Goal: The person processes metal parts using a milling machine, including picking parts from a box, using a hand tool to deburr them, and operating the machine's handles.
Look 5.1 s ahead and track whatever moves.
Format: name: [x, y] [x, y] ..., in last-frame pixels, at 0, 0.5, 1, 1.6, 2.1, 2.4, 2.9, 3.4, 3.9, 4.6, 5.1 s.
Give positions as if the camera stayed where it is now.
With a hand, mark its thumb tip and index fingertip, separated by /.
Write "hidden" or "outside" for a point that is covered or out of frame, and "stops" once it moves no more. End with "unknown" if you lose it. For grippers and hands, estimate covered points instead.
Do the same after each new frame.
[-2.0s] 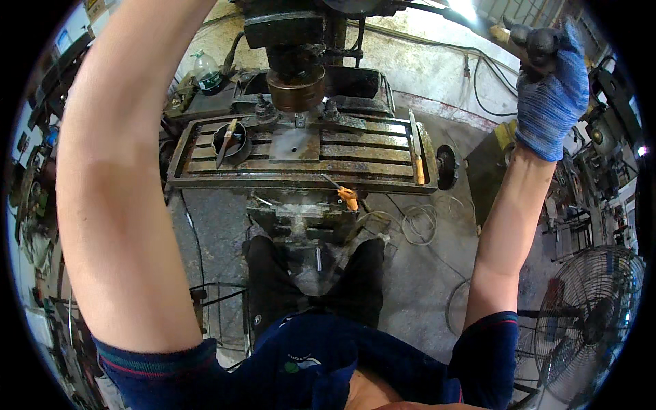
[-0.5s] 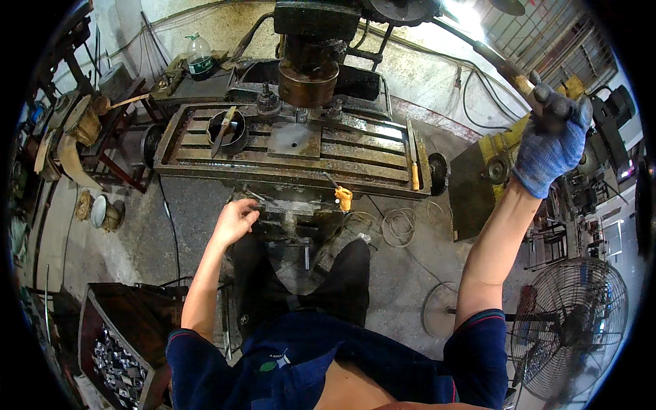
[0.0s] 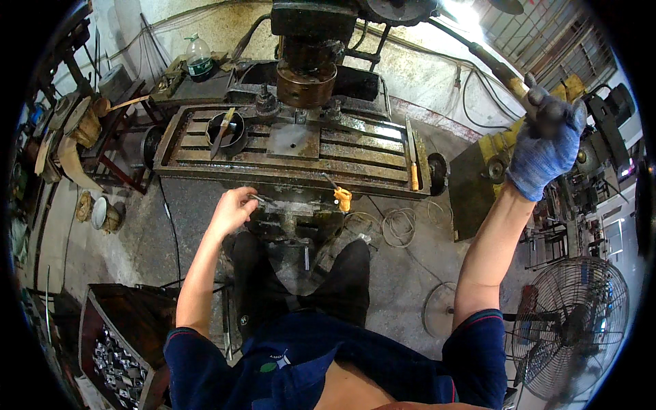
machine feed lever with pale pipe handle: [511, 81] [510, 82] [509, 90] [500, 98] [491, 106] [501, 97] [487, 102] [483, 95] [486, 100] [474, 105] [465, 111]
wooden-handled oil brush: [222, 131] [222, 131] [222, 131] [222, 131] [222, 131] [222, 131] [222, 131] [221, 129] [269, 121] [284, 127] [296, 133]
small metal part: hidden [280, 128] [293, 118] [296, 116] stops
left hand: [256, 202]/[255, 193] [280, 135]/[276, 126] [292, 120]/[289, 110] [298, 122]/[291, 126] [297, 123]/[288, 121] [297, 122]/[289, 119] [268, 129]/[264, 114] [219, 149]/[213, 135] [262, 125]/[262, 123] [278, 131]/[277, 128] [285, 139]/[288, 137]
right hand: [567, 109]/[553, 106] [541, 109]/[551, 98] [575, 127]/[546, 124] [559, 139]/[531, 142] [546, 147]/[517, 157] [561, 136]/[530, 139] [540, 151]/[513, 147] [541, 144]/[514, 142] [543, 148]/[515, 150] [528, 158]/[497, 168] [511, 169]/[479, 173]

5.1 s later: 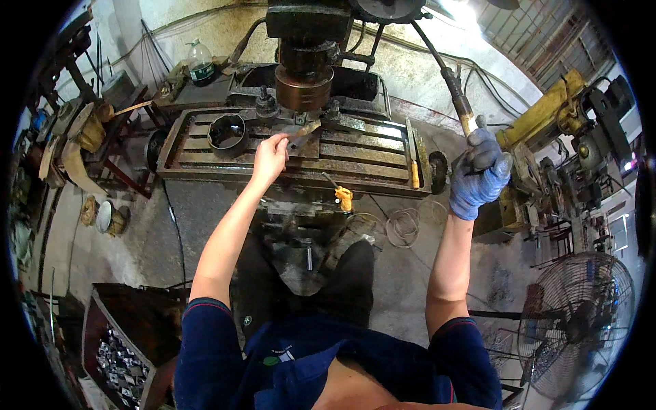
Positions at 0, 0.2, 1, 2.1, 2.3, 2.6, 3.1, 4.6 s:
machine feed lever with pale pipe handle: [462, 107] [460, 110] [485, 101] hidden hidden [529, 14] stops
wooden-handled oil brush: [296, 134] [294, 137] [290, 126] [282, 124] [254, 125] [217, 120] [222, 130] [221, 133]
orange air blow gun: [343, 196] [343, 196] [343, 196] [343, 196] [343, 196] [343, 196] [366, 183] [356, 144]
left hand: [286, 140]/[289, 139] [282, 143]/[285, 140] [276, 140]/[277, 134] [267, 135]/[268, 128] [239, 141]/[240, 133] [211, 135]/[210, 126] [215, 146]/[209, 136] [106, 329]/[104, 330]
right hand: [509, 161]/[476, 167] [502, 165]/[472, 166] [520, 150]/[491, 149] [588, 48]/[569, 30] [552, 119]/[555, 109] [361, 211]/[362, 211] [351, 196]/[355, 187] [353, 162]/[368, 164]

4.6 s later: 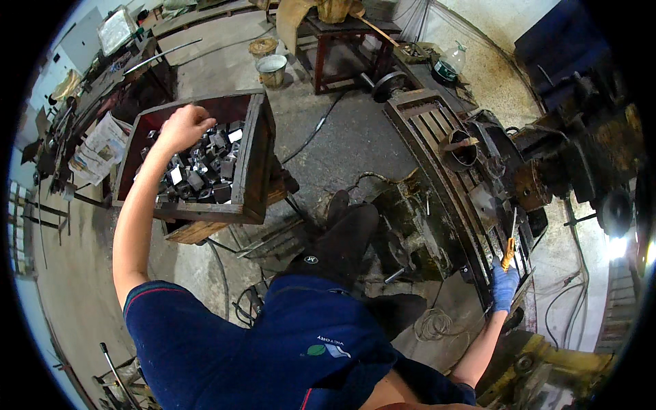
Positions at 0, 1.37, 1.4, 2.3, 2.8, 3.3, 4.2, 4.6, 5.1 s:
machine feed lever with pale pipe handle: hidden hidden hidden hidden hidden hidden [603, 298] [601, 299] [595, 316]
orange air blow gun: [508, 252] [454, 282] [455, 282] [472, 264] [464, 270] stops
small metal part: hidden [447, 211] [449, 211] [484, 202] [495, 195] [490, 188] [494, 193] [493, 193] [523, 221]
left hand: [211, 124]/[205, 121] [445, 202]/[445, 203] [447, 203]/[447, 204] [480, 202]/[483, 200] [491, 200]/[493, 196] [490, 194]/[496, 185] [491, 196]/[490, 188] [491, 195]/[491, 187] [545, 323]/[548, 319]
right hand: [495, 259]/[498, 271] [441, 296]/[448, 298] [442, 295]/[449, 299] [464, 263]/[465, 263] [460, 299]/[463, 299] unknown

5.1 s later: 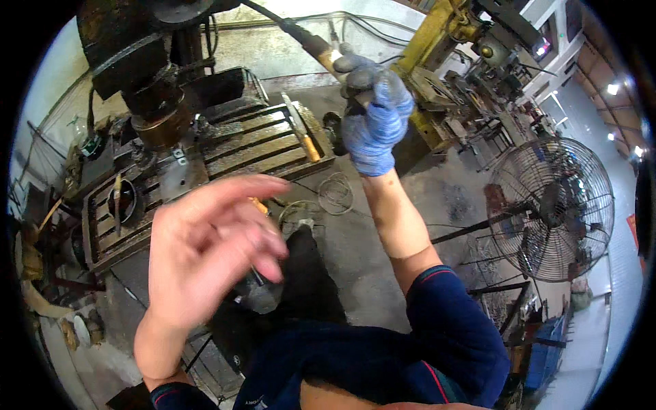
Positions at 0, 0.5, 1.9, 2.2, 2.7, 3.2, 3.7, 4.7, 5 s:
machine feed lever with pale pipe handle: [317, 47] [310, 66] [347, 36] [380, 1] outside stops
orange air blow gun: [260, 206] [260, 206] [260, 206] [260, 206] [260, 206] [254, 198] [217, 179] [249, 202] [251, 191]
small metal part: hidden hidden hidden hidden hidden hidden hidden [163, 229] [174, 170]
left hand: [256, 231]/[273, 189] [498, 347]/[506, 318] outside outside outside outside [135, 409]/[127, 398] [180, 220]/[177, 214] [183, 173]/[180, 163]
right hand: [386, 78]/[355, 84] [385, 90]/[350, 94] [372, 39]/[376, 29] outside [330, 136]/[327, 127] [251, 210]/[254, 210] [227, 192]/[244, 179] [253, 223]/[261, 213] [249, 205]/[253, 198]

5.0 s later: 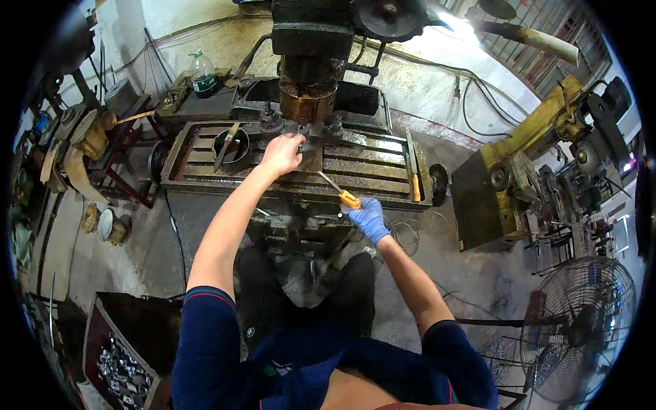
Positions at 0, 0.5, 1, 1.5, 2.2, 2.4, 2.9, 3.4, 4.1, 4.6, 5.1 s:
machine feed lever with pale pipe handle: [535, 39] [535, 39] [535, 39] [492, 97] [477, 103] [475, 106] [473, 117] [478, 127] [495, 146] [481, 115] [519, 106]
small metal part: [302, 147] [299, 130] [292, 131] [296, 131] [298, 132] [298, 132] [343, 140] [429, 163] [77, 283] hidden hidden
left hand: [298, 154]/[299, 144] [299, 143]/[299, 139] [295, 139]/[289, 128] [300, 138]/[288, 138] [300, 139]/[287, 139] [296, 139]/[287, 136] [281, 163]/[278, 157] [246, 187]/[258, 173] [106, 259]/[106, 237] [121, 336]/[114, 326] [124, 335]/[114, 321]
right hand: [342, 209]/[347, 205] [372, 229]/[377, 223] [550, 101]/[539, 78] [551, 155]/[532, 135] [528, 160]/[509, 153] [525, 161]/[505, 155] [484, 151]/[480, 141] [467, 164]/[468, 160] [500, 179]/[506, 172] [507, 132]/[511, 123] [541, 111]/[538, 94]

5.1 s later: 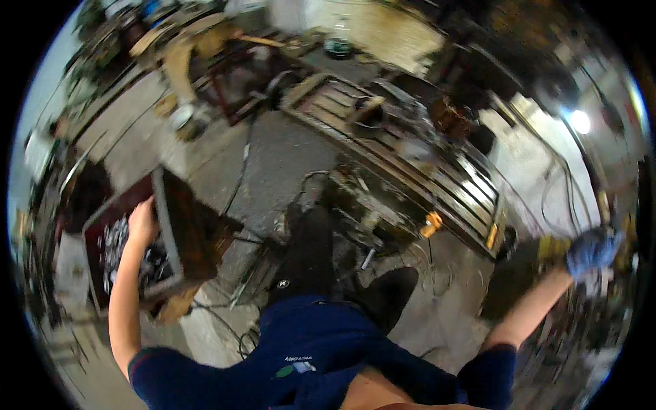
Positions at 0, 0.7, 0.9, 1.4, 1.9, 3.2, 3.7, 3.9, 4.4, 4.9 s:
machine feed lever with pale pipe handle: [605, 213] [628, 170] [628, 170] [628, 170] [628, 170] [628, 170] [628, 170] [628, 170] [598, 191] [585, 193]
orange air blow gun: [432, 222] [432, 222] [432, 221] [450, 209] [433, 181] [431, 223] stops
small metal part: hidden [223, 133] [357, 162] [372, 170] [365, 181] [419, 153] [432, 138] stops
left hand: [159, 215]/[156, 196] [196, 133]/[210, 120] [339, 146]/[347, 144] [367, 166]/[372, 158] [365, 181]/[367, 171] [412, 154]/[416, 148] [428, 146]/[426, 138] [423, 143]/[418, 136] stops
right hand: [612, 228]/[615, 215] [436, 238]/[433, 238] [418, 225]/[419, 225] [440, 221]/[452, 225] [428, 196]/[439, 202] [440, 236]/[442, 236] [492, 256]/[495, 254] [568, 226]/[573, 216] [621, 243]/[614, 225] [599, 243]/[586, 237]

